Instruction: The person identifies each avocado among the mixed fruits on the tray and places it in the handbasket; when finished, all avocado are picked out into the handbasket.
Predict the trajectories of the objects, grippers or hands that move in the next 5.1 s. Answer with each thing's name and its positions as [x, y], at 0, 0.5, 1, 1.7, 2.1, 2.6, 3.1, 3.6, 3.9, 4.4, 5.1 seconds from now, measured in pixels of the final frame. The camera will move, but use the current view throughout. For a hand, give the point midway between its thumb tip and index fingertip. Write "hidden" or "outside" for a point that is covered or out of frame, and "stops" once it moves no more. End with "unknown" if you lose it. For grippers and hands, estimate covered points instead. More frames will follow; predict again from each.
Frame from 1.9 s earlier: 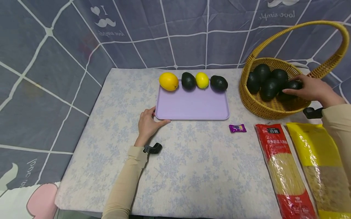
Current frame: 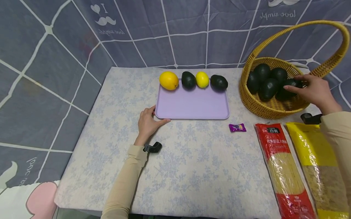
right hand: [291, 82] [287, 79] [262, 81] [225, 79] [220, 75] [218, 76] [217, 75] [215, 81] [213, 82] [212, 83] [217, 77]

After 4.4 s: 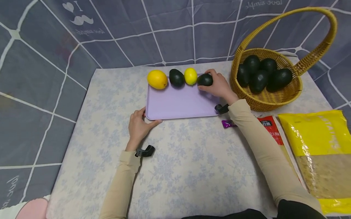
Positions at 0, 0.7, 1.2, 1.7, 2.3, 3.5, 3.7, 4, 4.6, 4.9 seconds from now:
dark green avocado: [206, 80] [209, 75] [215, 72] [228, 69] [251, 63] [268, 64] [266, 62] [262, 64] [256, 73] [254, 77]
right hand: [201, 79] [206, 73] [214, 71] [226, 66] [253, 60] [269, 59] [267, 60] [263, 61] [255, 69] [252, 73]

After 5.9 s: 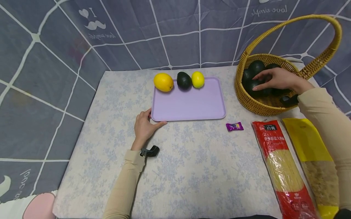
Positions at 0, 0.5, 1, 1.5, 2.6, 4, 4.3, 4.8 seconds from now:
dark green avocado: [256, 88] [255, 88] [259, 94] stops
right hand: [252, 83] [253, 83] [257, 84] [259, 85] [220, 76] [180, 77] [179, 78] [178, 80]

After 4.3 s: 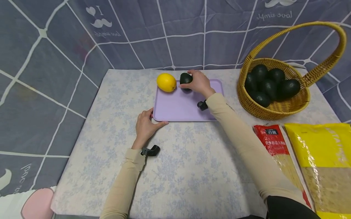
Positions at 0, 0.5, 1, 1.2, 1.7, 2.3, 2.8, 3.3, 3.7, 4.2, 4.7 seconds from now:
dark green avocado: [186, 82] [185, 81] [184, 83] [184, 85] [186, 91] [190, 95] [197, 93] [218, 80] [248, 74] [282, 78] [295, 87]
right hand: [183, 79] [182, 80] [181, 84] [180, 86] [181, 92] [185, 95] [192, 93] [218, 79] [249, 71] [288, 74] [297, 82]

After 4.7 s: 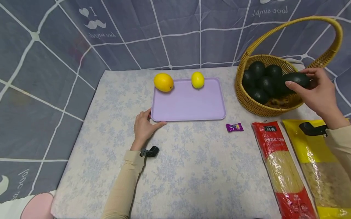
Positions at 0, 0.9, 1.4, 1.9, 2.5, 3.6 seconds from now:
dark green avocado: [292, 83] [283, 96] [283, 97] [283, 98] [282, 99] hidden
right hand: [294, 78] [277, 95] [280, 92] [282, 93] [285, 94] unknown

